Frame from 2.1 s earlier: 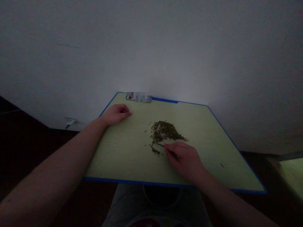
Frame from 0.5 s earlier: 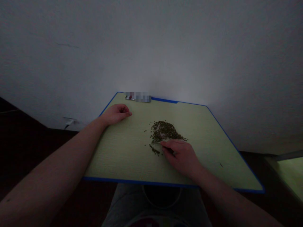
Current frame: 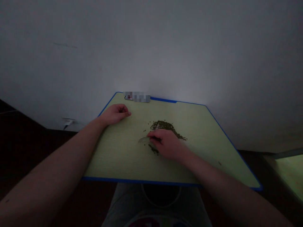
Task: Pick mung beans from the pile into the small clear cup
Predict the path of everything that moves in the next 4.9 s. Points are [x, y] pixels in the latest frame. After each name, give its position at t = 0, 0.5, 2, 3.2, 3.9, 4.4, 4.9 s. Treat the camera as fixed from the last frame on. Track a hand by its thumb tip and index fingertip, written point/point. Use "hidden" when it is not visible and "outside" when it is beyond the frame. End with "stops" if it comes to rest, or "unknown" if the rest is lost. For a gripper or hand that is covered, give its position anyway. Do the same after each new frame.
clear plastic protractor: [146, 140] [152, 152] [171, 174] [153, 165] [160, 172] [164, 173] [168, 169]
small cluster of green mung beans: [154, 150] [157, 155] [158, 173] [159, 176] [156, 180] stops
right hand: [152, 139]/[145, 138] [157, 148]/[150, 149] [178, 173]/[174, 171] [157, 162]/[155, 163] [166, 169]/[163, 169] [172, 171]/[168, 173] [175, 166]/[170, 166]

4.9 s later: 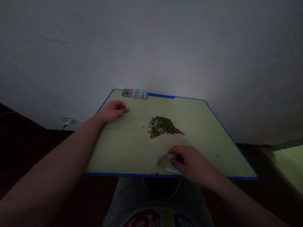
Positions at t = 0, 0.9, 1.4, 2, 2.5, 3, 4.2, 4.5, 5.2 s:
clear plastic protractor: [167, 163] [155, 165] [162, 168] [150, 165] [151, 172] [139, 173] [145, 146] [143, 143] [155, 144]
right hand: [173, 160]/[169, 159] [162, 163]/[154, 158] [169, 166]/[161, 160] [157, 160]/[151, 165] [155, 172]/[150, 181] [146, 167]/[138, 177] [146, 158]/[141, 149] [141, 156]/[139, 153] [157, 158]/[151, 149]

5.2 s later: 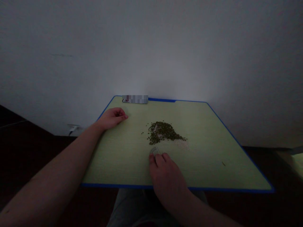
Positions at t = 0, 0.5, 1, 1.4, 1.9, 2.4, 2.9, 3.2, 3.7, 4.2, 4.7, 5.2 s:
clear plastic protractor: [154, 152] [149, 151] [156, 152] [155, 150] [156, 150] [167, 148] [165, 146] [173, 148] [168, 146] [174, 147] [170, 147] [173, 145]
right hand: [157, 167]/[151, 157] [150, 165]/[146, 155] [160, 166]/[153, 155] [158, 164]/[151, 153] [158, 163]/[152, 153] [170, 159]/[163, 149] [168, 156]/[161, 147] [177, 159]/[169, 149] [173, 157]/[165, 148] [180, 159]/[171, 149] [176, 157]/[168, 147] [177, 154]/[170, 146]

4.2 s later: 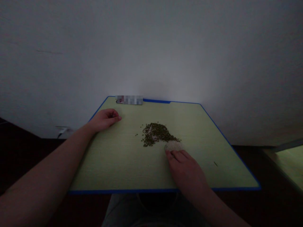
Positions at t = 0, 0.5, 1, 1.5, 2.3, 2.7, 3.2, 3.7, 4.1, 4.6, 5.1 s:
clear plastic protractor: [169, 149] [165, 148] [167, 147] [162, 150] [157, 149] [156, 149] [155, 150] [154, 149] [154, 150] [153, 151] [157, 149]
right hand: [174, 160]/[166, 150] [170, 158]/[163, 149] [172, 156]/[164, 147] [170, 159]/[162, 151] [162, 158]/[155, 151] [162, 156]/[156, 149] [161, 158]/[153, 151] [160, 156]/[152, 151] [161, 157]/[153, 152] [160, 159]/[152, 153] [164, 155]/[157, 149]

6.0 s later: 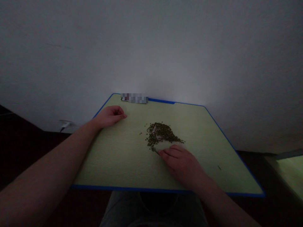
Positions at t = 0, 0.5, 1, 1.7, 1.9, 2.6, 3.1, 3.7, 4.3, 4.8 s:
clear plastic protractor: [157, 151] [159, 150] [159, 150] [158, 154] [157, 149] [152, 154] [152, 156] [151, 156] [153, 156] [155, 151]
right hand: [166, 158]/[157, 152] [166, 155]/[158, 151] [166, 155]/[158, 151] [166, 157]/[157, 154] [165, 154]/[157, 149] [160, 163]/[153, 157] [160, 166]/[152, 159] [157, 165]/[150, 158] [158, 166]/[150, 157] [158, 163]/[152, 153]

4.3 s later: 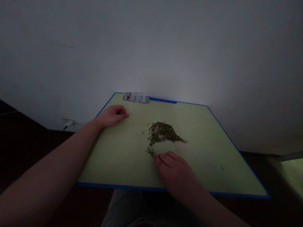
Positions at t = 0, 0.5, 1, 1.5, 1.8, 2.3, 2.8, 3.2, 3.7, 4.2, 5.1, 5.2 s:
clear plastic protractor: [155, 155] [157, 150] [159, 149] [168, 149] [171, 150] [170, 149] [172, 146] [170, 150] [166, 147] [161, 146] stops
right hand: [160, 165]/[153, 156] [161, 162]/[154, 153] [163, 157]/[156, 150] [172, 160]/[165, 151] [177, 162]/[169, 153] [175, 161]/[167, 152] [176, 152]/[170, 146] [177, 158]/[169, 152] [171, 153]/[163, 149] [164, 151]/[157, 146] [166, 149]/[158, 144] [165, 148]/[158, 143]

